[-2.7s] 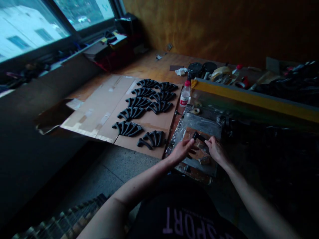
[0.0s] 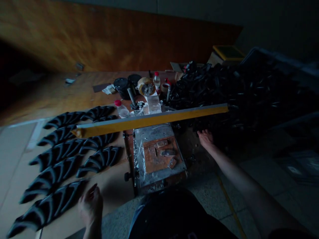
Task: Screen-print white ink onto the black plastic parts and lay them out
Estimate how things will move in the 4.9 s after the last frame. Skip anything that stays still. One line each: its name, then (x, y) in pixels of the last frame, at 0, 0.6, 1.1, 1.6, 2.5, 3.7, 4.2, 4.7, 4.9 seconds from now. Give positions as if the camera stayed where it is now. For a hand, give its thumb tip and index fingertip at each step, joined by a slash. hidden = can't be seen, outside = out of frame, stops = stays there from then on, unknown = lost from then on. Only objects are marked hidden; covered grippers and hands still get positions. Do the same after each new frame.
screen-printing frame: (155, 122) (155, 122) (163, 137) (165, 139) (160, 148) (163, 122) stops
small squeegee: hidden hidden (154, 117) (154, 117) (161, 154) hidden hidden hidden hidden
black T-shaped plastic part: hidden (162, 151) hidden hidden hidden (144, 166) (131, 174) (119, 182) (119, 182)
black T-shaped plastic part: hidden hidden hidden hidden hidden hidden (217, 112) (174, 142) (159, 150)
right hand: (200, 136)/(197, 135) (167, 150)/(162, 149) (166, 152)/(162, 150) (179, 141)/(177, 141) (167, 151)/(163, 154) (157, 162)/(158, 162) (212, 121)/(209, 121) (179, 142)/(175, 136) (162, 152)/(157, 150)

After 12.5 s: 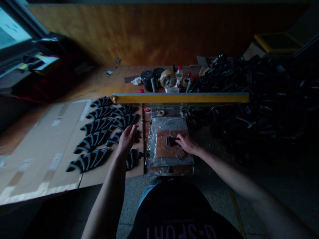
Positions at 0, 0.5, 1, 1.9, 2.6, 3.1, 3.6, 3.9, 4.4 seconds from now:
screen-printing frame: (177, 103) (174, 136) (171, 139) (176, 121) (188, 100) (188, 100) (188, 100) (187, 102) (173, 139)
small squeegee: hidden (173, 111) (172, 142) (171, 101) hidden hidden hidden hidden (172, 121)
black T-shaped plastic part: (172, 141) hidden hidden (170, 140) (130, 157) (111, 166) stops
black T-shaped plastic part: hidden hidden hidden hidden hidden hidden (186, 138) (171, 140) hidden
left hand: (136, 126)/(138, 128) (142, 134)/(148, 133) (152, 145)/(150, 140) (129, 114)/(142, 115) (129, 155)/(137, 156) (119, 162)/(122, 172) (128, 131)/(131, 134) (124, 102)/(144, 108) (152, 145)/(149, 139)
right hand: (177, 142)/(177, 141) (195, 125)/(193, 123) (175, 140)/(173, 142) (199, 106)/(198, 106) (193, 145)/(187, 145) unknown

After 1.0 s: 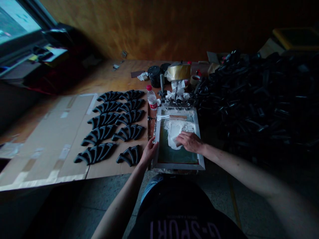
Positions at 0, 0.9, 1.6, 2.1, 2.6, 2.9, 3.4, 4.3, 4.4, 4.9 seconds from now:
screen-printing frame: (177, 137) (187, 121) (200, 99) (200, 99) (200, 99) (198, 101) (178, 138) (179, 139) (181, 136) (191, 97)
small squeegee: (179, 141) (182, 99) hidden hidden hidden hidden (179, 119) (177, 119) (179, 112) hidden
black T-shaped plastic part: hidden (179, 140) (137, 153) (117, 161) stops
black T-shaped plastic part: hidden hidden hidden hidden (192, 138) (176, 139) hidden hidden hidden (177, 137)
left hand: (157, 142)/(155, 138) (139, 111)/(151, 112) (135, 151)/(142, 152) (124, 157)/(127, 167) (135, 128)/(138, 131) (135, 98)/(154, 105) (157, 143)/(154, 137) (155, 141)/(153, 135) (149, 132)/(154, 130) (154, 122)/(161, 123)
right hand: (181, 140)/(179, 142) (208, 105)/(208, 105) (199, 145)/(193, 145) unknown

